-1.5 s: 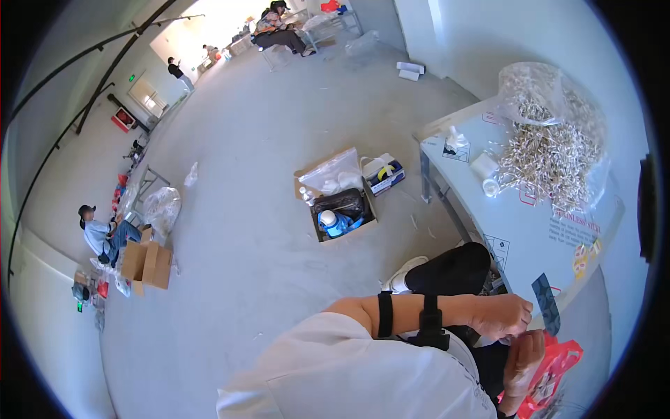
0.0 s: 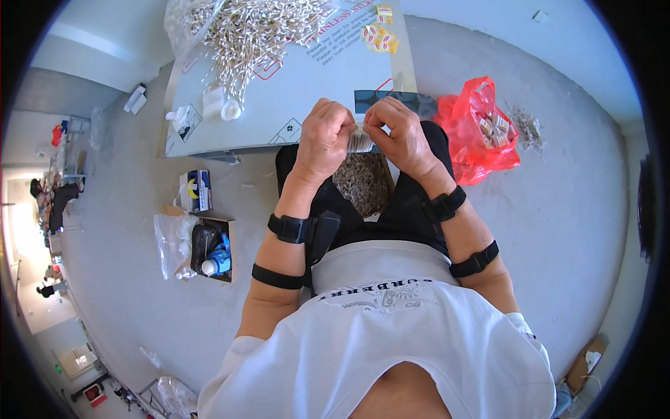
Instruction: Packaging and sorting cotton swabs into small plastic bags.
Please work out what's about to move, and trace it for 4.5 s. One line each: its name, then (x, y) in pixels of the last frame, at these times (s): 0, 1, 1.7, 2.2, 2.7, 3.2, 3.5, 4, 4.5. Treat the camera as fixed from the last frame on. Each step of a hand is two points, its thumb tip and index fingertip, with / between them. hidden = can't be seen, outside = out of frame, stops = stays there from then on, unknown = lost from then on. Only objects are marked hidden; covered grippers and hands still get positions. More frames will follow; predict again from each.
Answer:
filled cotton swab packet with yellow label: (359, 140) (366, 128) (365, 128) (364, 129) (358, 125) (367, 128) (369, 128) (376, 130) (361, 132)
left hand: (349, 125)/(345, 126) (363, 124)/(358, 120) (356, 121)/(356, 120) (348, 121)/(349, 118) (350, 123)/(348, 122) (350, 121)/(348, 120) (355, 120)/(357, 116) (369, 118)/(368, 117) (339, 122)/(336, 120)
right hand: (369, 127)/(376, 125) (375, 124)/(378, 121) (371, 121)/(371, 115) (368, 120)/(369, 117) (366, 123)/(368, 119) (387, 121)/(390, 117) (380, 117)/(381, 113) stops

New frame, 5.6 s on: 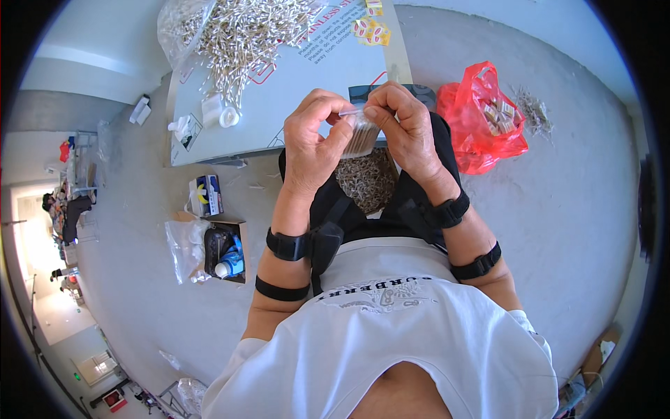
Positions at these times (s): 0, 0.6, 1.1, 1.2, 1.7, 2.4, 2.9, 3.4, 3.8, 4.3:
filled cotton swab packet with yellow label: (358, 134) (355, 137) (324, 118) (336, 118) (365, 115) (369, 102) (374, 123) (367, 125) stops
left hand: (350, 117)/(348, 111) (339, 114)/(336, 115) (293, 98)/(295, 102) (302, 95)/(304, 100) (363, 120)/(355, 109) (360, 112)/(349, 93) (391, 146)/(368, 92) (390, 143)/(374, 112) (397, 150)/(386, 113) (391, 146)/(377, 114)
right hand: (368, 111)/(374, 111) (356, 117)/(359, 112) (400, 99)/(403, 80) (370, 120)/(371, 83) (352, 128)/(348, 111) (402, 105)/(407, 62) (375, 137)/(367, 102) (374, 141)/(362, 109) (369, 136)/(364, 105) (369, 139)/(362, 108)

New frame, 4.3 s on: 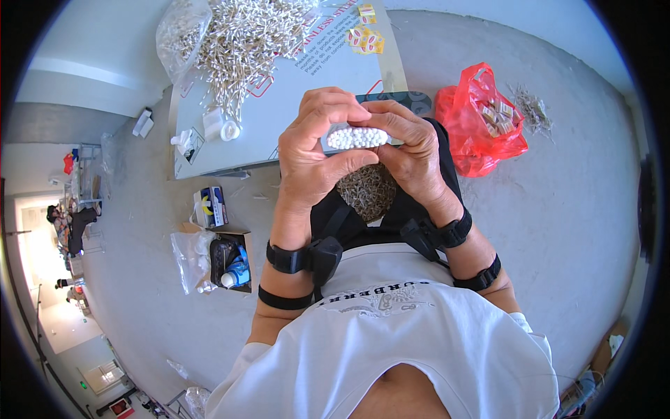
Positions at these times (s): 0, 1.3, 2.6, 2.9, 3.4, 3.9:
filled cotton swab packet with yellow label: (357, 138) (369, 129) (360, 134) (371, 118) (374, 124) (370, 127)
left hand: (383, 157)/(369, 126) (336, 133)/(355, 108) (375, 142)/(368, 120) (361, 114)/(369, 107) (368, 119)/(372, 116) (373, 127)/(375, 119)
right hand: (364, 149)/(355, 120) (374, 110)/(371, 94) (371, 134)/(365, 111) (367, 129)/(364, 117) (370, 133)/(369, 128) (371, 137)/(369, 129)

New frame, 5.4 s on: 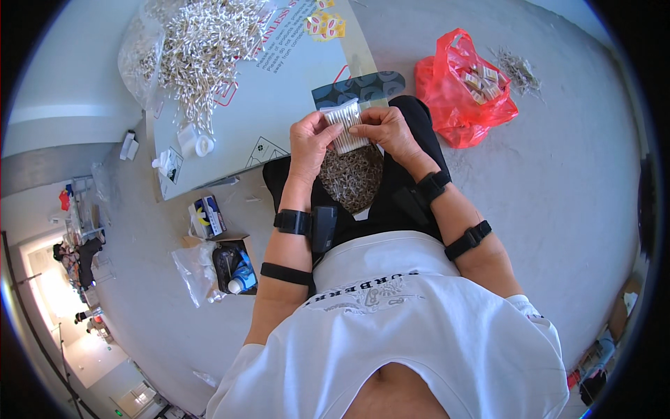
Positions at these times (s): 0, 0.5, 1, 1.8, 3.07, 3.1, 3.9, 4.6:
filled cotton swab packet with yellow label: (344, 127) (436, 93) hidden hidden hidden hidden hidden hidden
empty clear plastic bag: hidden hidden hidden hidden (205, 132) (205, 133) (301, 127) (358, 109)
left hand: (340, 125)/(340, 118) (316, 129)/(318, 125) (318, 131)/(320, 127) (204, 144)/(204, 146) (197, 140)/(193, 142) (194, 141)/(191, 142) (290, 131)/(288, 123) (336, 108)/(334, 114)
right hand: (350, 129)/(350, 126) (436, 95)/(439, 98) (451, 84)/(447, 81) (368, 133)/(365, 134) (370, 128)/(367, 128) (369, 127)/(366, 128) (313, 132)/(312, 138) (381, 102)/(383, 104)

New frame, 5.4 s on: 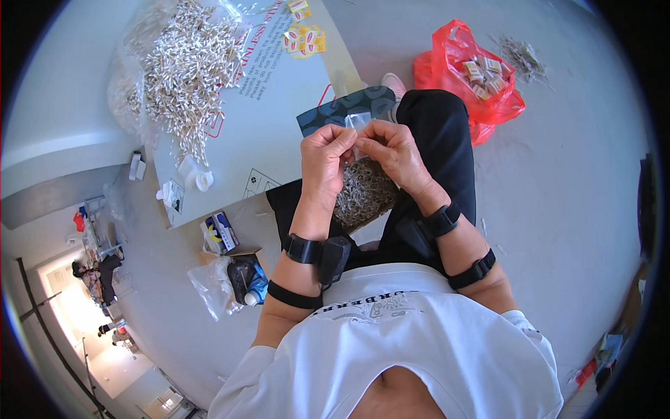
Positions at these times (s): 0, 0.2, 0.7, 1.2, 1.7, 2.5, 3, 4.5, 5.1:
empty clear plastic bag: (359, 131) (362, 132) (386, 109) (396, 78) (396, 92) (384, 99) (389, 97) (380, 100) (380, 100)
left hand: (352, 129)/(350, 138) (358, 129)/(355, 138) (376, 113)/(374, 109) (381, 72)/(381, 70) (374, 87)/(377, 83) (352, 95)/(351, 92) (328, 116)/(321, 106) (284, 162)/(289, 164) (228, 100)/(227, 97)
right hand: (356, 143)/(361, 146) (368, 138)/(373, 142) (396, 116)/(401, 120) (411, 98)/(403, 107) (393, 98)/(393, 104) (360, 123)/(371, 130) (374, 116)/(386, 118) (332, 132)/(330, 131) (332, 135)/(328, 134)

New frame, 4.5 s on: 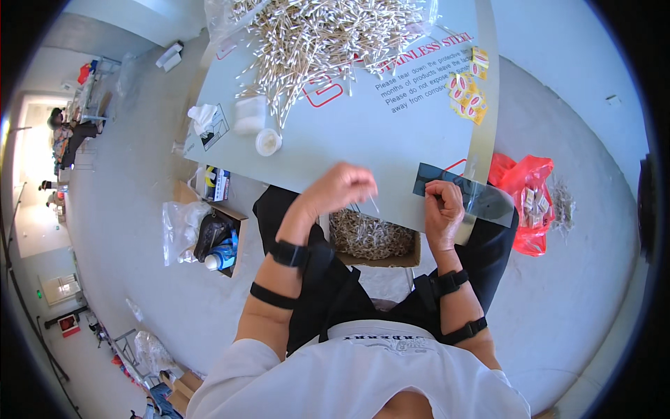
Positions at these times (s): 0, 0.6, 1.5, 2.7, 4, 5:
small bunch of cotton swabs: hidden hidden hidden (361, 104) (394, 166) (393, 171)
left hand: (376, 190)/(375, 193) (350, 77)/(349, 72) (339, 75)/(337, 66) (358, 112)/(354, 108) (365, 144)/(365, 133) (367, 113)/(370, 107)
right hand: (431, 193)/(433, 193) (429, 196)/(430, 195) (428, 196)/(429, 195) (428, 196)/(428, 194) (406, 178)/(413, 162) (403, 181)/(410, 174)

